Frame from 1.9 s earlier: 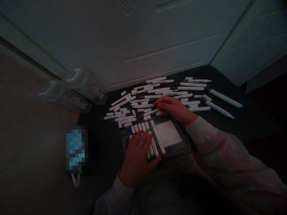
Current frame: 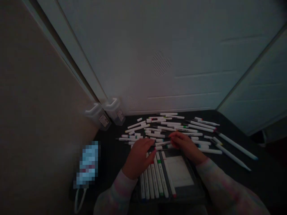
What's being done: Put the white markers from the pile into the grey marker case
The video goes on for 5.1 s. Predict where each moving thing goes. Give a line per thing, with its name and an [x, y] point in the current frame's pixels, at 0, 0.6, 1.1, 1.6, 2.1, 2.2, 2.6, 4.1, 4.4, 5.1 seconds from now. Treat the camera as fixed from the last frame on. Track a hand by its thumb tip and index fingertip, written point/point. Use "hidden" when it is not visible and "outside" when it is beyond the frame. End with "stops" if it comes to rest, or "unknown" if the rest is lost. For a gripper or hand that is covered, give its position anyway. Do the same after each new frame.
white marker with green band: [178, 127] [178, 127] [178, 127] [178, 127] [177, 125] [176, 125] [184, 111] [197, 125] stops
left hand: [154, 151]/[155, 142] [157, 143]/[159, 141] [158, 149]/[162, 147] [158, 144]/[159, 144] [148, 136]/[150, 135] [146, 134]/[147, 133] [142, 131]/[143, 131] unknown
right hand: [170, 137]/[169, 137] [176, 132]/[175, 132] [170, 140]/[167, 139] [183, 124]/[180, 124] [180, 125]/[178, 125] [180, 126]/[178, 126] [180, 115]/[180, 113] [199, 119]/[200, 122] stops

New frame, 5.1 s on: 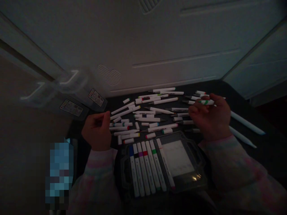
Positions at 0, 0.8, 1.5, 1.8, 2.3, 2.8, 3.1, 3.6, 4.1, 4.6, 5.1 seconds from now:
white marker with green band: [206, 102] [209, 103] [210, 103] [210, 104] [211, 103] [212, 103] [214, 102] [214, 101] [214, 102] [208, 102] [208, 103]
white cap with purple end: [120, 140] [120, 139] [115, 144] [113, 142] [107, 141] [119, 144] [120, 146] [121, 148] stops
white cap with grey-blue end: [129, 141] [129, 141] [129, 141] [129, 141] [129, 141] [129, 141] [129, 141] [131, 140] [124, 130] [115, 132] [128, 137]
left hand: [107, 113]/[105, 115] [123, 144]/[118, 142] [118, 147]/[114, 141] [119, 142]/[112, 144] [106, 138]/[113, 140] [124, 143]/[123, 138] [128, 142]/[128, 140] [132, 143]/[132, 142] [126, 133]/[126, 135] [114, 131]/[116, 130] [130, 140]/[132, 136]

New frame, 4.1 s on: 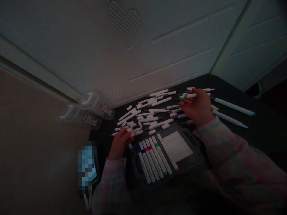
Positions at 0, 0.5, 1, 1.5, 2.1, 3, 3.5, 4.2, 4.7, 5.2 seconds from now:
white cap with grey-blue end: [129, 130] [122, 132] [134, 136] hidden hidden hidden hidden [136, 140] stops
left hand: [130, 132]/[131, 134] [121, 131]/[123, 131] [135, 138]/[137, 135] [140, 135]/[139, 131] [138, 136]/[139, 132] [136, 134]/[135, 131] [133, 135]/[136, 131] [133, 137]/[132, 134] [132, 135]/[132, 132] [130, 135]/[131, 132]

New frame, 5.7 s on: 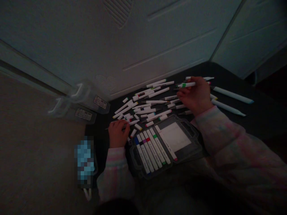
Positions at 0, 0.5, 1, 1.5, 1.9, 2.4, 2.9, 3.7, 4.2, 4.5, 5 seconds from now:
white cap with pink end: hidden hidden hidden hidden hidden hidden [112, 123] [101, 121] [109, 123] [115, 123] hidden
left hand: [128, 125]/[128, 124] [118, 124]/[119, 122] [115, 124]/[116, 120] [118, 125]/[118, 122] [118, 125]/[117, 123] [118, 122]/[114, 119] [114, 122]/[115, 120] [98, 120]/[100, 121] [110, 120]/[108, 123] [112, 120]/[112, 120] [123, 122]/[125, 122]

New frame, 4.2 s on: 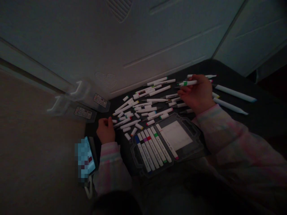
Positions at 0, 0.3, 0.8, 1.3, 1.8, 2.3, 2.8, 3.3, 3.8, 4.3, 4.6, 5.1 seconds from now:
white cap with pink end: [109, 122] [115, 122] hidden hidden hidden hidden hidden hidden hidden hidden hidden hidden
white cap with dark green end: [130, 115] [130, 115] [130, 115] [130, 115] [130, 115] [130, 115] [130, 115] [128, 114] [126, 113] [123, 116] [128, 116] hidden
left hand: [111, 119]/[108, 121] [112, 119]/[112, 119] [123, 121]/[125, 121] [122, 121]/[124, 119] [121, 120]/[119, 117] [122, 120]/[122, 116] [127, 121]/[126, 115] [136, 119]/[134, 117] [127, 116]/[128, 109] [126, 116]/[126, 111] [130, 117]/[130, 112] [133, 118]/[132, 114]

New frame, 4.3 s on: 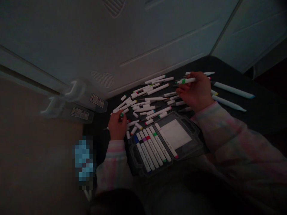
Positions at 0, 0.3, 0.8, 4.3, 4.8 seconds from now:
white marker with green band: [187, 81] [186, 81] [186, 81] [165, 100] [267, 55]
left hand: [124, 115]/[123, 111] [128, 117]/[128, 112] [131, 118]/[130, 113] unknown
right hand: [190, 74]/[192, 78] [190, 74]/[192, 79] [190, 75]/[191, 78] [157, 101]/[162, 101] [272, 41]/[261, 53]

